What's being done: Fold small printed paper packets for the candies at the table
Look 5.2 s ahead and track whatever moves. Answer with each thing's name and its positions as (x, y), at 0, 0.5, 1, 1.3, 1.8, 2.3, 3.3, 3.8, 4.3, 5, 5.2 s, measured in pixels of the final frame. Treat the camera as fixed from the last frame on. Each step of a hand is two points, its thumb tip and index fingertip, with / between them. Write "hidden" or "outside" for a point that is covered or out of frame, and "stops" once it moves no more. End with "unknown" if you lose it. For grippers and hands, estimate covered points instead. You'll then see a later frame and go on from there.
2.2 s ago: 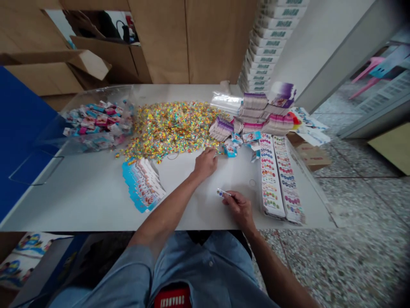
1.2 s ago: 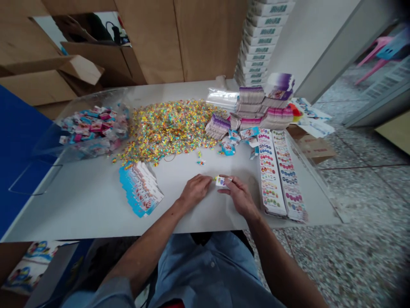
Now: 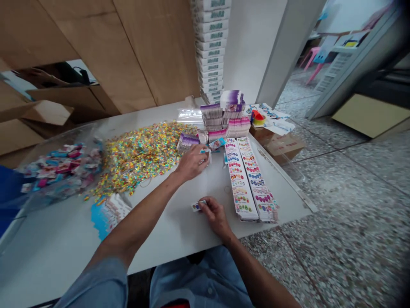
small folded sticker sheet: (198, 206) (191, 209) (192, 210) (193, 208) (191, 212) (188, 215) hidden hidden hidden hidden hidden
small blue printed paper packet: (205, 154) (192, 210) (193, 212) (194, 211) (193, 215) (192, 217) (187, 227) (189, 221) (189, 222) (188, 226) (189, 226)
left hand: (208, 161)/(207, 163) (189, 221)/(191, 212) (195, 221)/(190, 208) (196, 221)/(190, 208) (195, 220)/(190, 209) (195, 221)/(191, 211) (179, 228)/(181, 225) (185, 226)/(182, 219) (184, 225)/(185, 223) (182, 232)/(186, 225) (182, 230)/(186, 225)
right hand: (200, 203)/(199, 205) (195, 206)/(196, 203) (193, 207)/(196, 203) (193, 206)/(195, 201) (189, 212)/(187, 212) (188, 213)/(185, 213) (182, 226)/(186, 222) (196, 216)/(195, 217) (188, 223)/(187, 221) (189, 229)/(183, 225) (188, 228)/(184, 225)

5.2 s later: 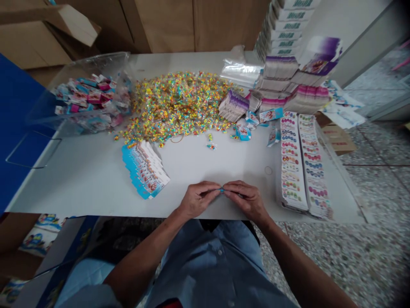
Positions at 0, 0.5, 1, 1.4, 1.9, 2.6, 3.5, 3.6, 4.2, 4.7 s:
right hand: (226, 193)/(223, 189) (227, 193)/(222, 190) (229, 198)/(223, 195) (228, 194)/(222, 192) (228, 195)/(222, 194) (228, 197)/(223, 197) (226, 197)/(225, 200) (226, 198)/(223, 200) (229, 198)/(222, 199) (228, 201)/(221, 197)

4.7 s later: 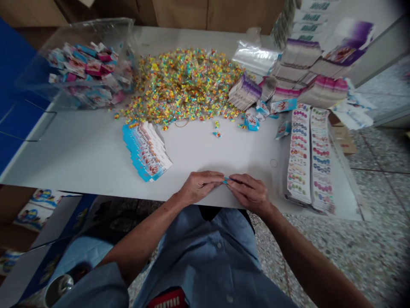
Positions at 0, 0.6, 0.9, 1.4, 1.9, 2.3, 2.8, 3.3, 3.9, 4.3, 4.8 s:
small blue printed paper packet: (225, 181) (221, 180) (220, 181) (219, 180) (220, 182) (216, 182) (214, 182) (216, 180) (203, 174) (199, 170) (206, 169)
small colorful wrapped candy: (217, 134) (217, 134) (217, 134) (217, 134) (217, 134) (217, 134) (217, 134) (217, 134) (217, 133) (219, 147) (211, 168)
left hand: (218, 183)/(226, 181) (218, 187)/(225, 174) (219, 189)/(222, 174) (217, 189)/(220, 174) (219, 189)/(222, 177) (217, 185)/(219, 181) (210, 185)/(217, 180) (212, 184)/(217, 182) (201, 172)/(203, 171) (200, 167)/(200, 166) (209, 169)/(208, 168)
right hand: (231, 189)/(225, 184) (226, 183)/(225, 186) (228, 181)/(227, 183) (226, 186)/(219, 183) (226, 181)/(225, 182) (222, 184)/(221, 184) (218, 185)/(216, 185) (218, 185)/(216, 183) (219, 131)/(224, 133) (222, 148)/(220, 150) (215, 171)/(210, 175)

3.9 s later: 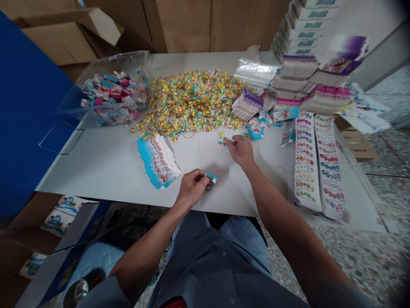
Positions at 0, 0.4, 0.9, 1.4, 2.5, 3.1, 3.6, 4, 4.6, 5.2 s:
small blue printed paper packet: (210, 181) (207, 177) (213, 176) (214, 176) (216, 176) (217, 178) stops
small colorful wrapped candy: (222, 142) (224, 155) (217, 175) hidden (219, 177) (222, 179) (223, 181) (222, 180) hidden hidden
left hand: (209, 179)/(210, 178) (207, 175)/(208, 174) (215, 176)/(214, 175) (217, 179)/(218, 175) (218, 178)/(221, 174) (219, 178)/(222, 176) (223, 180)/(227, 175) stops
right hand: (224, 140)/(229, 141) (227, 156)/(225, 158) (221, 177)/(216, 182) (222, 177)/(214, 181) (223, 178)/(219, 180) (230, 180)/(226, 180) (228, 182)/(222, 179) (228, 181)/(219, 179) (227, 180)/(220, 183) (226, 176)/(218, 178)

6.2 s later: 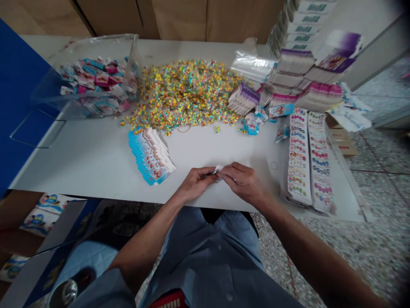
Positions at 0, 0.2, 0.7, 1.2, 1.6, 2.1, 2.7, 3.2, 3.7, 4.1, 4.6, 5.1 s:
small blue printed paper packet: (218, 173) (219, 173) (219, 173) (215, 178) (215, 178) (214, 179) (214, 181) (214, 179) (214, 178) (213, 179) (186, 165) hidden
left hand: (221, 178)/(225, 173) (221, 178)/(226, 173) (221, 183)/(227, 175) (214, 179)/(216, 176) (213, 176)/(214, 173) (212, 182)/(215, 176) (210, 186)/(216, 182) (208, 188)/(214, 185) (209, 187)/(214, 183) (209, 183)/(213, 180) (179, 157)/(181, 160) (213, 160)/(206, 156)
right hand: (223, 173)/(219, 176) (226, 177)/(216, 178) (222, 176)/(219, 164) (223, 177)/(218, 177) (220, 177)/(216, 175) (219, 181)/(214, 177) (221, 186)/(214, 183) (221, 186)/(213, 185) (222, 186)/(214, 184) (217, 182)/(211, 180) (216, 182)/(211, 173) (233, 197)/(223, 195)

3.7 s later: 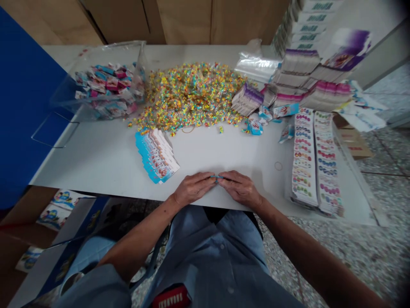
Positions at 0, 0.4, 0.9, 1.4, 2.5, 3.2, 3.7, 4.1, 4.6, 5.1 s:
small blue printed paper packet: (217, 177) (215, 178) (189, 164) hidden hidden hidden hidden hidden hidden hidden
long colorful sticker strip: (327, 162) (327, 162) (327, 162) (327, 162) (327, 162) (374, 149) (309, 160) (255, 165) (241, 169) (244, 172)
left hand: (212, 186)/(217, 182) (211, 181)/(216, 179) (182, 156)/(184, 159) (216, 159)/(209, 156) (217, 165)/(214, 165) (220, 164)/(216, 164) (283, 171)/(268, 183) (250, 171)/(243, 179) (243, 170)/(238, 167) (239, 174)/(235, 181)
right hand: (224, 185)/(217, 183) (219, 181)/(214, 179) (218, 181)/(214, 172) (235, 195)/(224, 193) (325, 149)/(324, 138) outside/(399, 129) (328, 128)/(321, 129) (247, 186)/(256, 155) (250, 171)/(247, 167) (250, 167)/(250, 158)

